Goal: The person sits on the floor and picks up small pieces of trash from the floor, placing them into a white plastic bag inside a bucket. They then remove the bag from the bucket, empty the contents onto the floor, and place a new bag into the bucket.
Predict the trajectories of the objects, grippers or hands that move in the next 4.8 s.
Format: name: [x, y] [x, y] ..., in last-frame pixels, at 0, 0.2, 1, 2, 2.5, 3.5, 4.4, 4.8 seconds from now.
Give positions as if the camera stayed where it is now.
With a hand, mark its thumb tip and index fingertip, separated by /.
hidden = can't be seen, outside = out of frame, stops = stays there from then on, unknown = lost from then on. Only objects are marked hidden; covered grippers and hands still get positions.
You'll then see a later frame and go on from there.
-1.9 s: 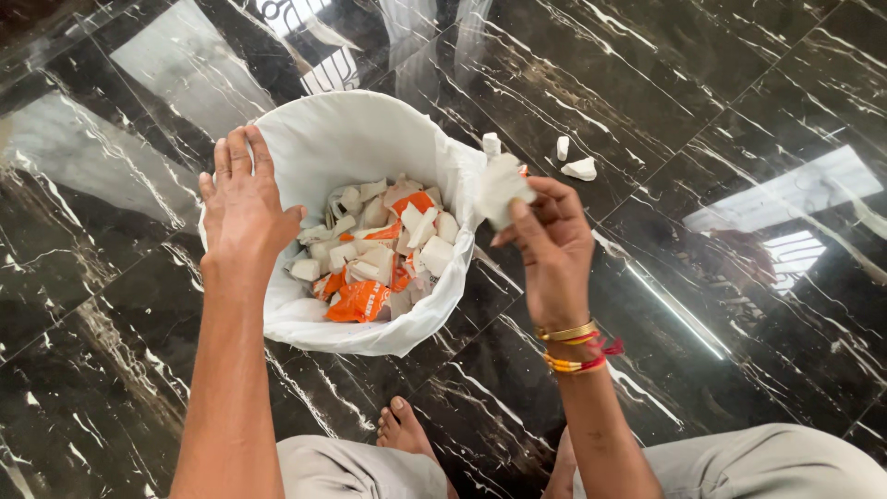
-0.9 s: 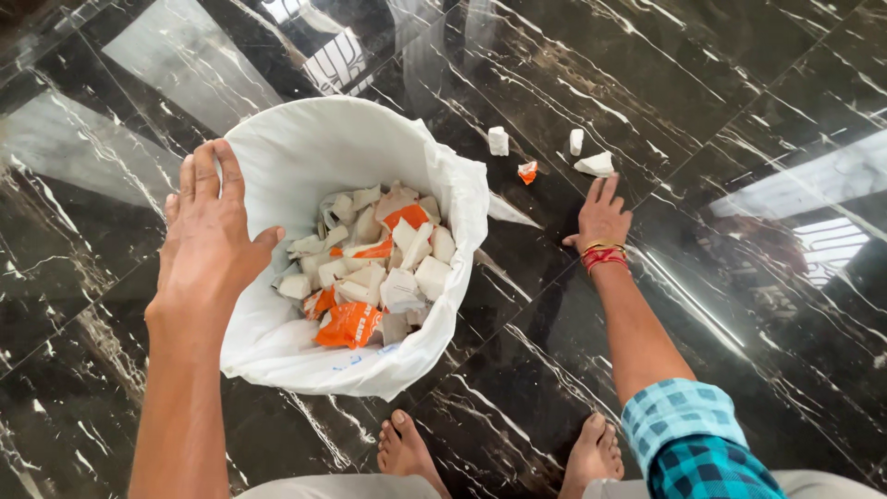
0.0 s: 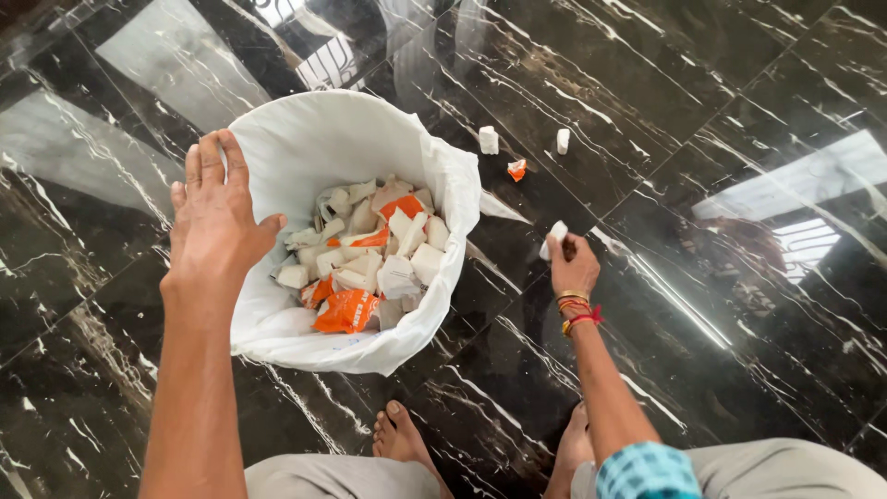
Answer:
triangular white paper scrap: [553, 240] [554, 207] [389, 234] stops
small orange and white scrap: [517, 169] [517, 169] [517, 169] [543, 234] [442, 232] hidden hidden hidden
folded white paper scrap: [488, 140] [488, 140] [488, 140] [488, 140] [488, 140] [493, 141] [539, 231] [413, 220]
left hand: [282, 221]/[220, 132] [282, 221]/[219, 132] [284, 222]/[222, 133] [284, 223]/[222, 131] [286, 219]/[222, 127] [292, 227]/[237, 136] [291, 226]/[230, 136] [288, 226]/[228, 132]
right hand: [550, 239]/[562, 237] [557, 211]/[572, 193] [506, 249]/[513, 232] [537, 243]/[542, 236] [442, 252]/[466, 223] [485, 167]/[485, 142] [542, 227]/[553, 218] [408, 244]/[431, 217]

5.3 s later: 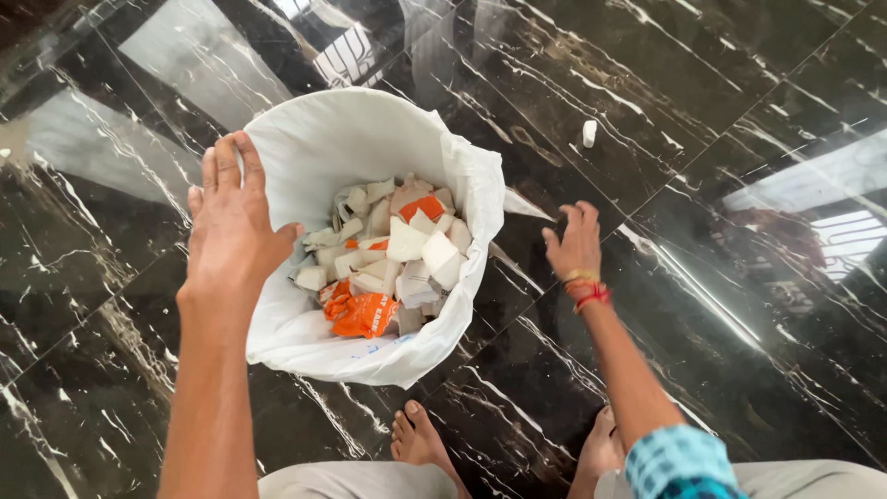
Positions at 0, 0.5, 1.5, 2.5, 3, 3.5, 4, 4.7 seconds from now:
small white paper scrap: [589, 133] [589, 133] [592, 201] [428, 224] stops
white plastic bag with blue print: [371, 236] [371, 236] [371, 236] [359, 210] [355, 204] [351, 209] [352, 207] [355, 199]
left hand: [301, 231]/[235, 133] [297, 229]/[242, 133] [288, 223]/[222, 123] [285, 220]/[156, 151] [264, 278]/[166, 263] [246, 259]/[231, 283] [260, 259]/[261, 281] [198, 228]/[239, 246]
right hand: [543, 230]/[566, 203] [561, 224]/[577, 136] [579, 220]/[596, 208] [487, 211]/[505, 219] [473, 204]/[480, 211] [482, 216]/[488, 213] [508, 198]/[514, 192] [495, 200]/[486, 203]

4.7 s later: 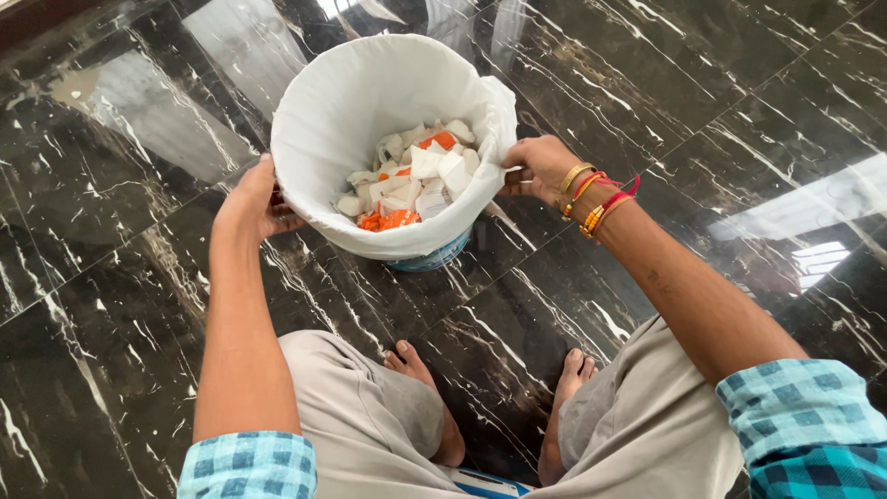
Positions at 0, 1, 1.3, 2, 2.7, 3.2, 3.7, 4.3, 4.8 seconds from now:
white plastic bag with blue print: [392, 147] [394, 141] [404, 139] [399, 145] [402, 134] [407, 147] [414, 125] [439, 103] [422, 91]
pile of white and orange paper scraps: [410, 176] [410, 176] [410, 176] [410, 176] [398, 165] [407, 160] [410, 158] [429, 124] [420, 131]
left hand: [271, 146]/[297, 169] [266, 155]/[289, 148] [293, 133]/[293, 158] [256, 120]/[270, 129] [218, 85]/[217, 80] [263, 85]/[263, 100] [233, 20]/[260, 44] outside outside
right hand: [507, 152]/[499, 156] [526, 118]/[509, 120] [507, 77]/[516, 103] [521, 79]/[511, 78] [541, 53]/[548, 39] [515, 113]/[535, 105] [564, 61]/[543, 79] [592, 7]/[563, 1] [570, 24]/[544, 16]

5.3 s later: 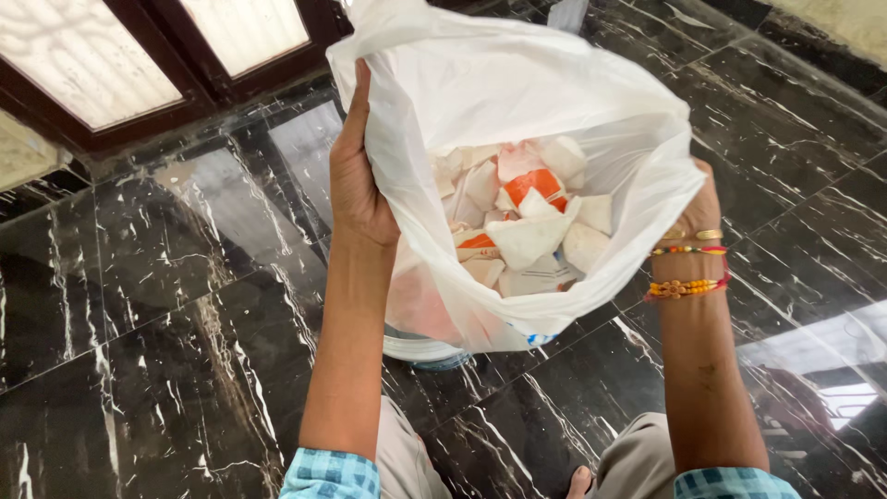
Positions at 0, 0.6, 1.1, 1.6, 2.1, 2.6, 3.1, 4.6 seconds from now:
white plastic bag with blue print: [516, 187] [627, 196] [692, 218] [630, 256] [620, 259] [608, 268] [593, 280] [566, 285]
pile of white and orange paper scraps: [520, 218] [619, 213] [668, 223] [607, 276] [596, 276] [587, 282] [578, 294] hidden
left hand: [361, 78]/[386, 62] [485, 109]/[522, 112] [559, 121]/[592, 132] [556, 186]/[568, 192] [546, 210]/[543, 206] [541, 225]/[524, 233] [554, 256]/[561, 231] [561, 240]/[552, 222]
right hand: [667, 148]/[652, 133] [780, 167]/[759, 150] outside/[868, 179] [770, 238]/[755, 228] [746, 245]/[734, 256] [707, 240]/[724, 267] [652, 241]/[661, 258] [637, 298]/[629, 291]

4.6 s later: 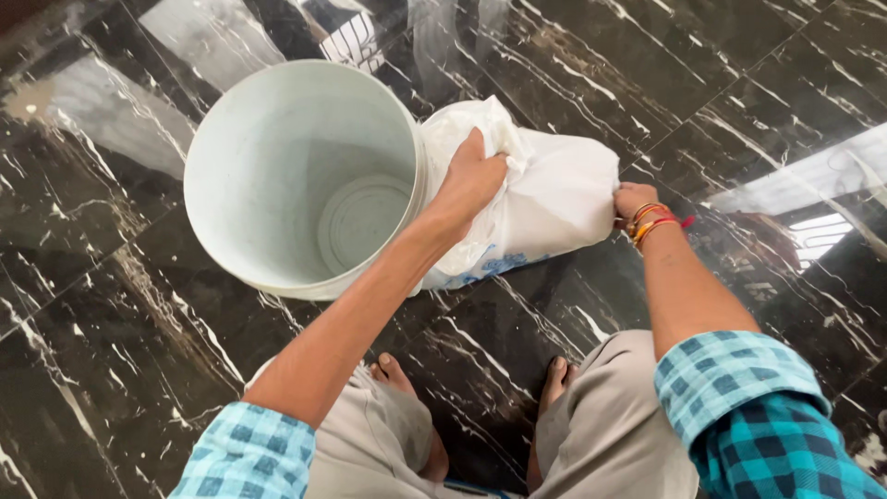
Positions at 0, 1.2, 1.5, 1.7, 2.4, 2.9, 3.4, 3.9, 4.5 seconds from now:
white plastic bag with blue print: [527, 197] [595, 188] [588, 186] [581, 182] [550, 208] [553, 223] [556, 221] [569, 216] [571, 192]
left hand: [504, 154]/[494, 129] [481, 186]/[464, 166] [477, 199]/[468, 159] [483, 189]/[463, 170] [495, 236]/[471, 203] [512, 191]/[517, 175] [492, 209]/[498, 192] [489, 198]/[492, 191] [487, 149]/[483, 142]
right hand: [611, 195]/[603, 187] [758, 121]/[759, 111] [742, 103]/[739, 90] [726, 86]/[724, 72] [609, 119]/[601, 112] [606, 134]/[608, 126] [652, 171]/[669, 167] [680, 125]/[700, 115] [725, 75]/[736, 67]

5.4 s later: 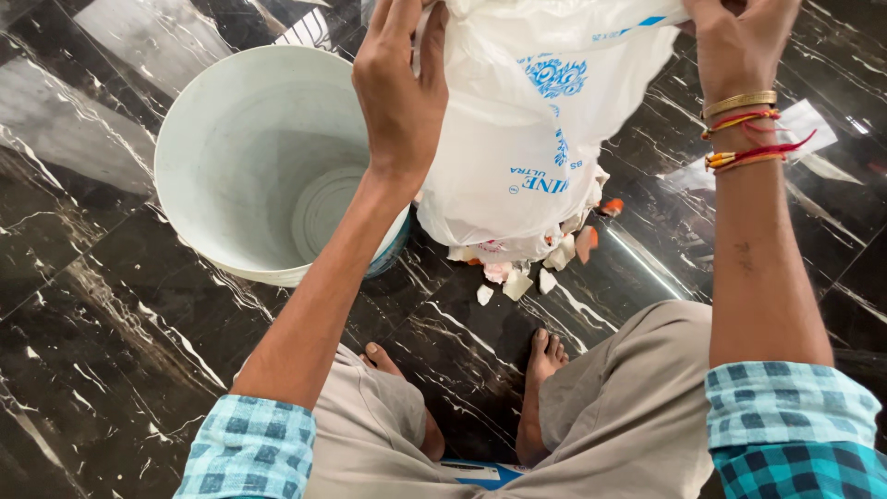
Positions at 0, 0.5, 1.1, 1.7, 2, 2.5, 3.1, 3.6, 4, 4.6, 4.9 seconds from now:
white plastic bag with blue print: [534, 125] [516, 117] [581, 97] [615, 84] [575, 94] [539, 141] [594, 97] [602, 114] [536, 88] [534, 98] [522, 67]
left hand: [443, 13]/outside outside [440, 106]/outside [481, 127]/[529, 98] [486, 102]/[506, 75] [533, 114]/[504, 49] [529, 218]/[497, 189] [520, 159]/[509, 141] [400, 60]/[427, 49] [441, 126]/[433, 61] [362, 82]/[352, 35]

